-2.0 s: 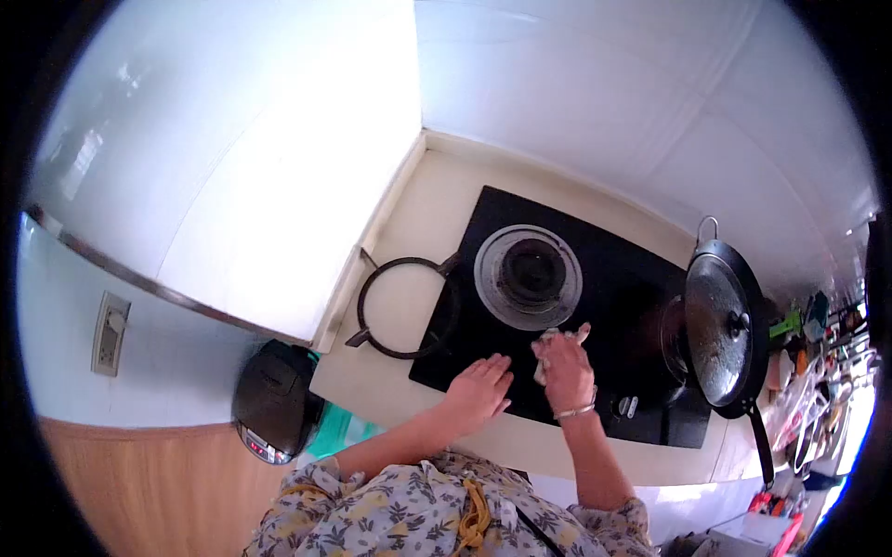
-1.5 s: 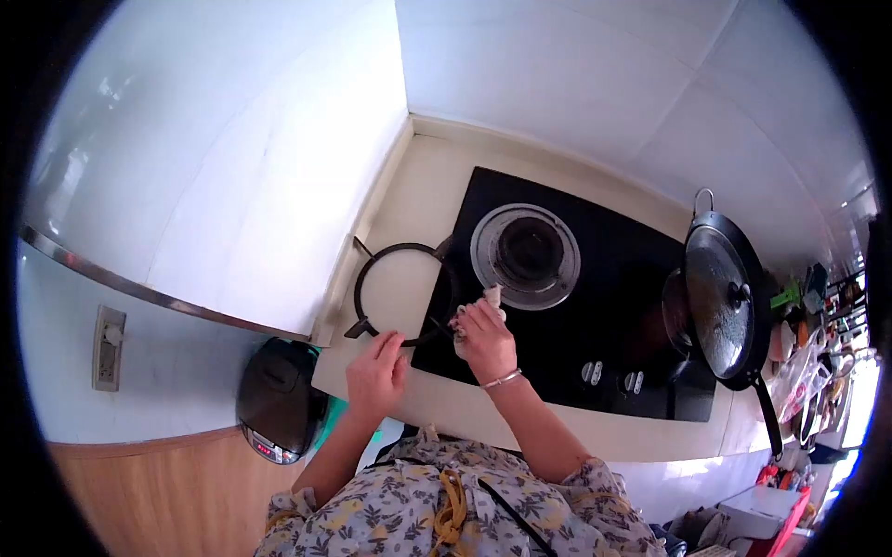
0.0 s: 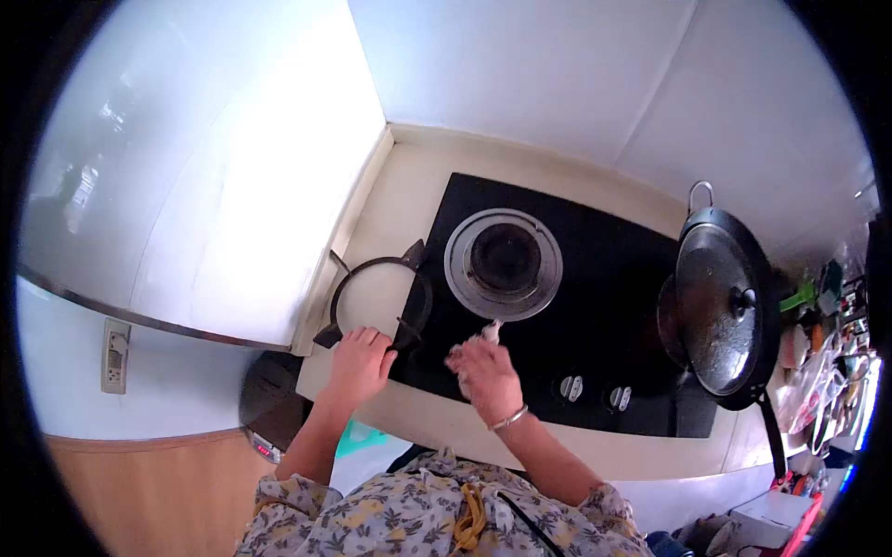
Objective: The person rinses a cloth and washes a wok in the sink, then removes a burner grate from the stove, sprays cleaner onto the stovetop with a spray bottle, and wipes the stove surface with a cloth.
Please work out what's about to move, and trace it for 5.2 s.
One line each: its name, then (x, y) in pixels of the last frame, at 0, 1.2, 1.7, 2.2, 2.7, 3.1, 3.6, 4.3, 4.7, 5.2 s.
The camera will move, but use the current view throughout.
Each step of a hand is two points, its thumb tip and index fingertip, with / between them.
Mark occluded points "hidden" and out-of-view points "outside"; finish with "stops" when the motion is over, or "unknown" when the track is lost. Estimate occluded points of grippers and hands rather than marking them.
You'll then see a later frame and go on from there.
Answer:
beige and pink cloth: (482, 351) (447, 381) (516, 371) (514, 384) (521, 388) (519, 416) (611, 520) outside outside (765, 552)
black ring burner grate: (381, 305) (375, 394) (383, 390) (374, 358) (387, 375) (393, 361) (396, 356) (483, 428) stops
left hand: (392, 354)/(387, 347) (319, 401)/(320, 405) (291, 396)/(301, 415) (351, 379)/(340, 388) (395, 420)/(375, 416) (396, 420)/(385, 411) (398, 410)/(393, 400) (701, 555)/(709, 550) (752, 554)/(750, 553) (775, 539)/(774, 539)
right hand: (466, 373)/(456, 359) (435, 393)/(435, 374) (536, 373)/(539, 338) (568, 378)/(528, 353) (556, 409)/(544, 358) (553, 437)/(540, 393) (628, 528)/(627, 507) outside/(718, 552) outside/(754, 556) outside/(766, 549)

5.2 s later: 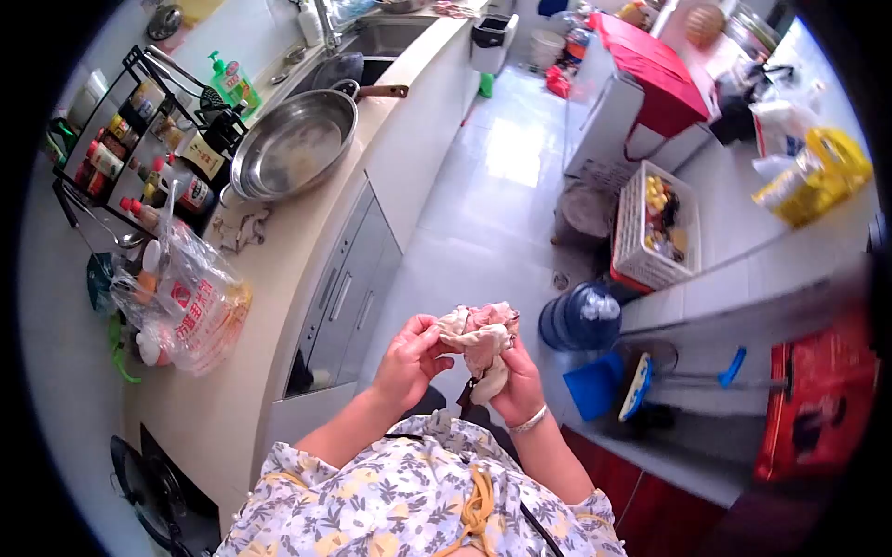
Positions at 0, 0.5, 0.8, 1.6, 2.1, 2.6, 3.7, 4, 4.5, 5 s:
beige and pink cloth: (479, 343) (515, 143) (521, 74) (482, 15) (462, 13) (462, 14) (466, 216) (392, 336) (325, 551) (244, 556)
white spray bottle with blue nozzle: hidden (324, 7) (324, 7) (324, 7) (325, 6) outside (437, 280) (452, 456) outside outside
left hand: (434, 327)/(436, 325) (493, 134)/(487, 135) (511, 64)/(507, 68) outside outside outside (462, 199)/(365, 286) (422, 466)/(383, 547) outside unknown
right hand: (500, 343)/(490, 314) (535, 137)/(508, 134) (530, 69)/(522, 73) (486, 10)/(478, 13) (465, 8)/(460, 12) (465, 8)/(458, 14) (436, 225)/(461, 254) (354, 332)/(393, 359) (302, 552)/outside (220, 545)/(240, 556)

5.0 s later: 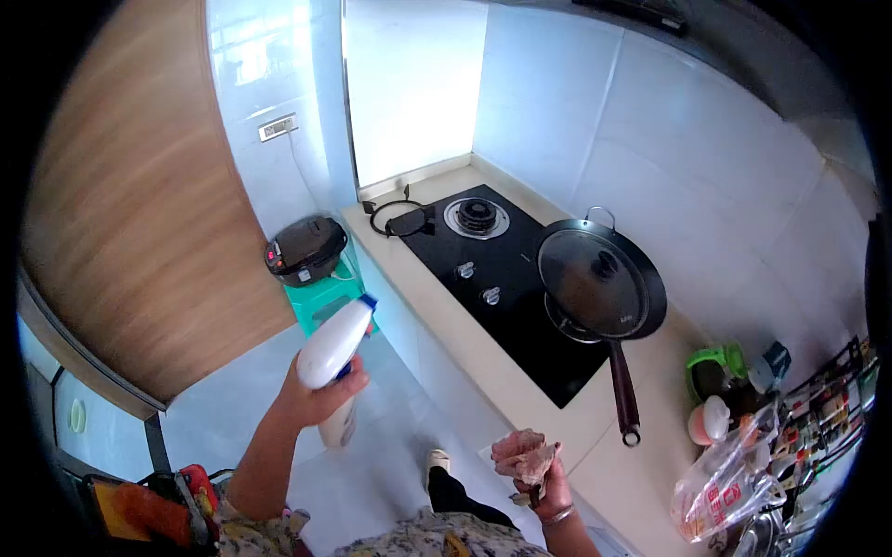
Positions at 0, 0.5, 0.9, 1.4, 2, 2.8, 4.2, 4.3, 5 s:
beige and pink cloth: (525, 461) (508, 241) (513, 258) stops
white spray bottle with blue nozzle: (334, 379) (393, 223) (408, 195) (440, 198) (437, 170) (407, 174) (440, 181) (438, 193) (398, 187)
left hand: (362, 378)/(359, 334) (418, 218)/(422, 203) (438, 190)/(442, 194) (473, 190)/(463, 198) (471, 157)/(466, 162) (439, 166)/(436, 172) (472, 182)/(475, 187) (468, 197)/(469, 201) (426, 186)/(428, 188)
right hand: (559, 445)/(522, 442) (511, 234)/(509, 233) (503, 260)/(508, 262) stops

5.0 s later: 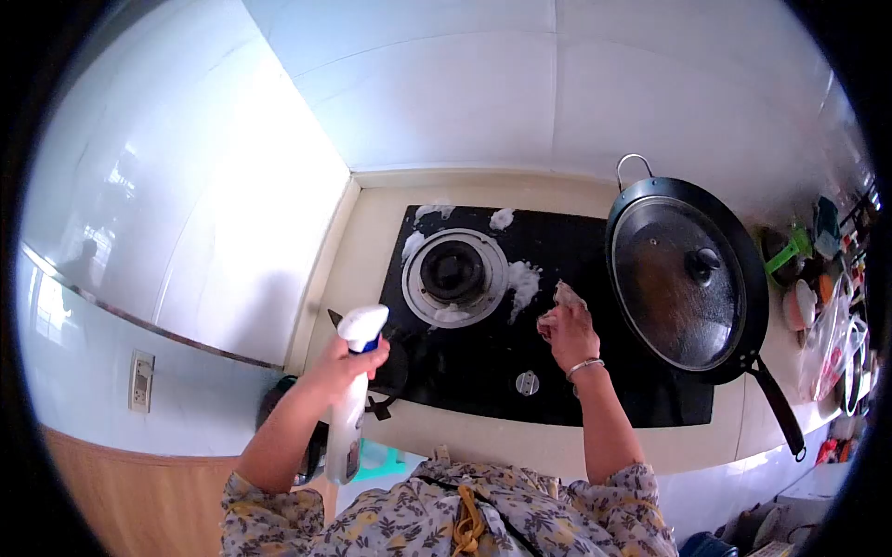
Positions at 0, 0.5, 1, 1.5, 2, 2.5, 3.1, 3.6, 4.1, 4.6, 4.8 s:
beige and pink cloth: (560, 308) (559, 307) (528, 272) (498, 247) (510, 264) (425, 209) (510, 216) (389, 256) (415, 224) (388, 296) (412, 310)
white spray bottle with blue nozzle: (351, 397) (337, 377) (339, 391) (314, 364) (289, 286) (293, 256) (289, 251) (289, 252) (287, 252) (292, 253) (296, 255)
left hand: (385, 353)/(385, 345) (362, 323)/(358, 319) (365, 375)/(365, 325) (337, 367)/(313, 314) (300, 286)/(274, 245) (304, 249)/(289, 226) (293, 232)/(281, 220) stops
right hand: (554, 328)/(556, 314) (551, 320)/(554, 311) (499, 299)/(500, 280) (493, 263)/(487, 252) (511, 269)/(504, 259) (425, 220)/(414, 213) (505, 215)/(506, 204) (389, 267)/(388, 252) (409, 221)/(416, 218) (399, 312)/(397, 306) (430, 324)/(423, 315)

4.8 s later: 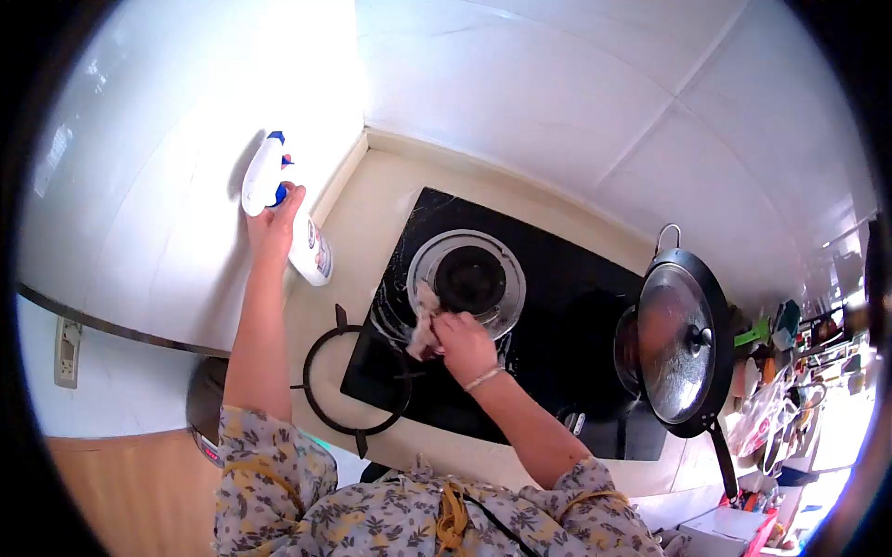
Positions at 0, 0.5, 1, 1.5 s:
beige and pink cloth: (425, 320) (509, 326) (506, 258) (514, 278)
right hand: (443, 339)/(437, 328) (492, 346)/(493, 332) (519, 274)/(503, 258) (525, 290)/(510, 278)

